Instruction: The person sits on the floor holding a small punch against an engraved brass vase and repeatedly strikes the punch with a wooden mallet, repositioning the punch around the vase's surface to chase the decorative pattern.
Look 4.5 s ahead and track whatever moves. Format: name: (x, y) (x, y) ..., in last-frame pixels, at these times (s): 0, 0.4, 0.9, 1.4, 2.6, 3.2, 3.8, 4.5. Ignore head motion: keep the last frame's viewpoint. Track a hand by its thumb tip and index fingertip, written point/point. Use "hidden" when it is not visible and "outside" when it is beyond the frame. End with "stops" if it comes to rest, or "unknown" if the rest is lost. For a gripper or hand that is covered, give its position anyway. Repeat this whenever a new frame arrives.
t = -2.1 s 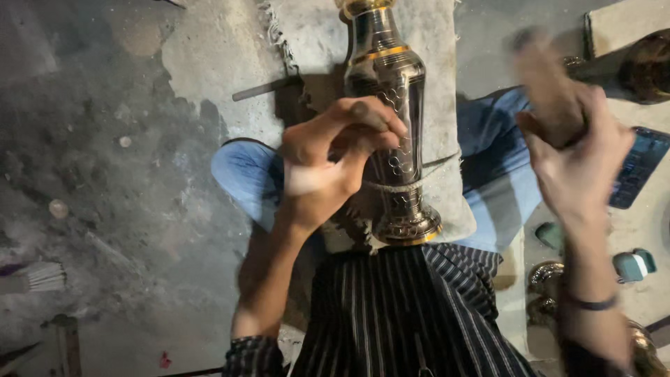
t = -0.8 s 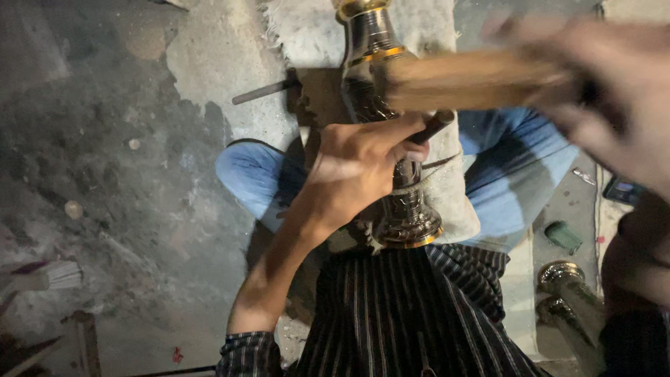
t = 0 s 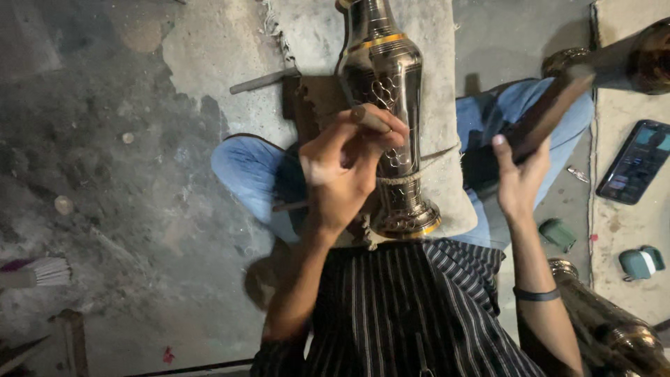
small metal punch: (374, 123) (385, 141) hidden hidden hidden (470, 116) (440, 81) (403, 119)
wooden mallet stick: (542, 117) (621, 60) (395, 144) (408, 162) (492, 75) (531, 87) (555, 151) (582, 33)
left hand: (390, 128)/(388, 130) (388, 144)/(389, 137) (378, 159)/(386, 157) (382, 171)/(376, 168) (410, 140)/(422, 124) (427, 125)/(473, 99) (470, 106)/(468, 85) (403, 134)/(409, 110)
right hand: (492, 110)/(522, 89) (542, 82)/(564, 41) (474, 121)/(399, 109) (472, 134)/(457, 101) (558, 90)/(528, 32) (535, 96)/(594, 55) (509, 152)/(547, 127) (537, 56)/(557, 36)

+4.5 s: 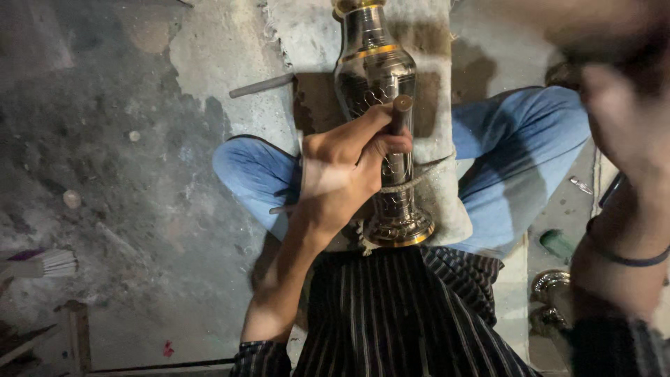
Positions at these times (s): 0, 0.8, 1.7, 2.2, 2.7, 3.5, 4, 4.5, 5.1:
small metal punch: (399, 118) (395, 129) (306, 171) (293, 152) (334, 123) (360, 117) (352, 126) (335, 126) (349, 133)
wooden mallet stick: (597, 31) (485, 40) (460, 48) hidden hidden (449, 30) (388, 77) (420, 45) (447, 59)
engraved brass vase: (379, 96) (379, 96) (379, 96) (370, 101) (359, 108) stops
left hand: (399, 134)/(405, 109) (385, 142)/(395, 123) (339, 170)/(330, 166) (319, 158)/(311, 152) (351, 135)/(347, 124) (357, 136)/(361, 120) (346, 140)/(357, 124) (335, 144)/(338, 129) (346, 149)/(351, 134)
right hand: (547, 56)/(568, 34) (528, 88)/(466, 33) (476, 87)/(476, 51) unknown

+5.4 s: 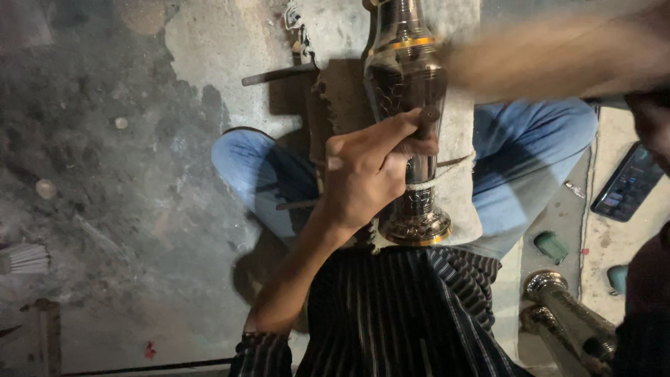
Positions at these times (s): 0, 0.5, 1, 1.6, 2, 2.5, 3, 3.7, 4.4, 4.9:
small metal punch: (425, 123) (442, 125) (485, 150) (397, 133) (403, 135) (379, 144) (378, 161) (321, 137) (478, 157) (470, 155)
wooden mallet stick: (555, 61) (630, 55) (632, 135) (586, 134) (615, 55) (365, 100) (368, 146) (531, 107) (617, 135) (606, 144)
left hand: (409, 149)/(430, 109) (422, 143)/(442, 114) (450, 151)/(495, 136) (416, 147)/(412, 142) (404, 147)/(409, 137) (389, 153)/(390, 147) (386, 160)/(386, 159) (352, 153)/(343, 144) (448, 156)/(487, 142) (440, 156)/(477, 143)
right hand: (582, 103)/(549, 43) (588, 112)/(562, 67) (571, 149)/(619, 123) (521, 125)/(551, 125) (516, 85)/(538, 10) (444, 112)/(377, 62) (431, 169)/(344, 140) (496, 127)/(532, 69) (551, 152)/(586, 131) (556, 161)/(572, 138)

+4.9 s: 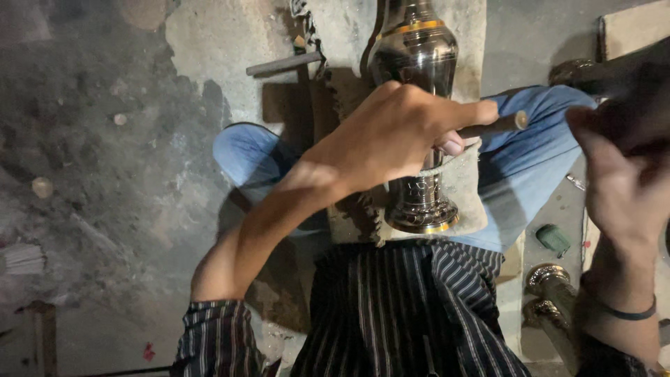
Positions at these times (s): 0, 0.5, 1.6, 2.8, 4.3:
small metal punch: (486, 128) (446, 114) (384, 144) (480, 116) (493, 160)
wooden mallet stick: (633, 110) (642, 41) (359, 109) (660, 104) (570, 164)
left hand: (453, 132)/(494, 114) (434, 134)/(455, 108) (395, 150)/(393, 147) (471, 135)/(482, 111) (455, 137)/(513, 133)
right hand: (577, 133)/(596, 106) (569, 98)/(561, 41) (467, 84)/(373, 52) (634, 106)/(645, 80) (561, 186)/(635, 154)

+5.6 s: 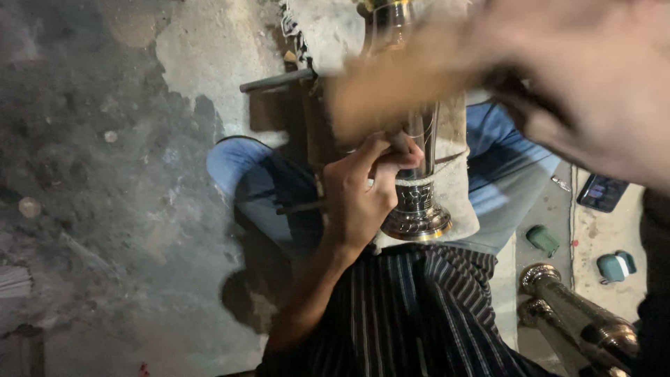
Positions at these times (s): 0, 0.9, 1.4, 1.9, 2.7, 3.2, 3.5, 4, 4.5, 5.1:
small metal punch: (399, 141) (378, 185) (377, 156) (376, 118) (391, 122) (429, 103) (453, 92) (491, 115) (486, 147) (399, 118)
wooden mallet stick: (434, 73) (343, 196) (430, 160) (551, 127) (454, 31) (458, 67) (534, 42) (642, 97) (635, 168) (591, 87)
left hand: (395, 152)/(407, 145) (395, 180)/(394, 171) (383, 185)/(367, 170) (394, 129)/(391, 127) (404, 129)/(405, 114) (427, 120)/(431, 100) (436, 113)/(452, 88) (449, 123)/(497, 100) (450, 127)/(510, 125) (417, 127)/(412, 112)
right hand: (488, 93)/(435, 30) (398, 129)/(291, 146) (485, 133)/(423, 95) (514, 112)/(554, 92) (513, 49)/outside (556, 67)/(521, 0) (588, 86)/outside (563, 130)/(632, 80) (547, 164)/(646, 140) (521, 117)/(542, 107)

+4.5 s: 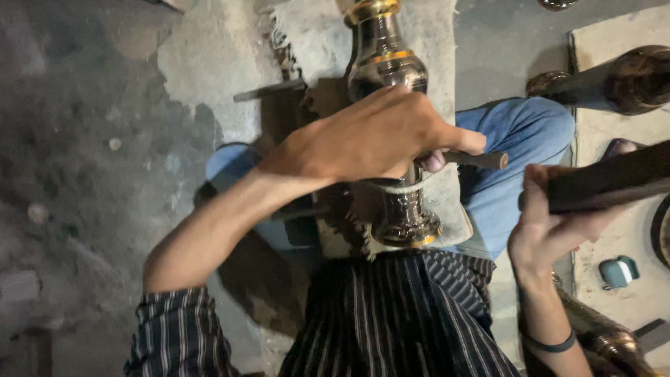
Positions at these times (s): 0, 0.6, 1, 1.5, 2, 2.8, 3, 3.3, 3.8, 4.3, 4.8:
small metal punch: (465, 159) (376, 133) (374, 149) hidden hidden hidden (441, 121) (457, 122) (472, 132) (486, 157) (481, 170)
wooden mallet stick: (612, 180) (570, 98) (481, 41) (339, 178) (422, 125) (452, 99) (493, 78) (637, 43) (543, 116) (603, 148) (525, 180)
left hand: (430, 139)/(487, 138) (395, 141)/(387, 128) (396, 152)/(384, 144) (386, 167)/(381, 155) (390, 159)/(389, 149) (418, 140)/(423, 127) (417, 142)/(436, 112) (428, 134)/(454, 118) (435, 141)/(482, 117) (447, 158)/(490, 148) (448, 157)/(493, 159)
right hand: (528, 175)/(621, 153) (503, 127)/(524, 117) (495, 96)/(510, 13) (441, 116)/(368, 87) (537, 62)/(482, 57) (561, 110)/(532, 69) (576, 109)/(538, 44) (557, 108)/(579, 31) (557, 143)/(596, 97) (530, 161)/(597, 134) (507, 181)/(536, 159)

